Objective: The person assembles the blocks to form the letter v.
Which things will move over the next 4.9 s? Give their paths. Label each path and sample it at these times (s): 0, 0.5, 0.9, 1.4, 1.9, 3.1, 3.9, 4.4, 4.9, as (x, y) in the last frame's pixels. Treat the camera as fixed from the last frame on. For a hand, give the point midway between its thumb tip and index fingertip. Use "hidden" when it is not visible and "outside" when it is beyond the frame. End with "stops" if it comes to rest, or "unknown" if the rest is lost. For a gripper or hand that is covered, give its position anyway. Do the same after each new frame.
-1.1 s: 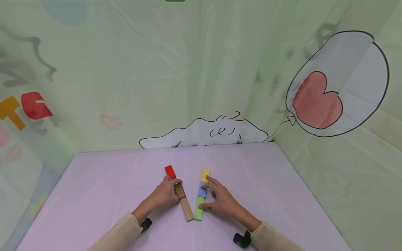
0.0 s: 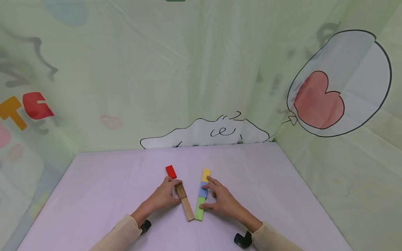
left hand: (190, 192) (190, 192) (189, 192) (182, 180) (178, 175) (181, 172) (181, 173) (179, 173) (182, 177)

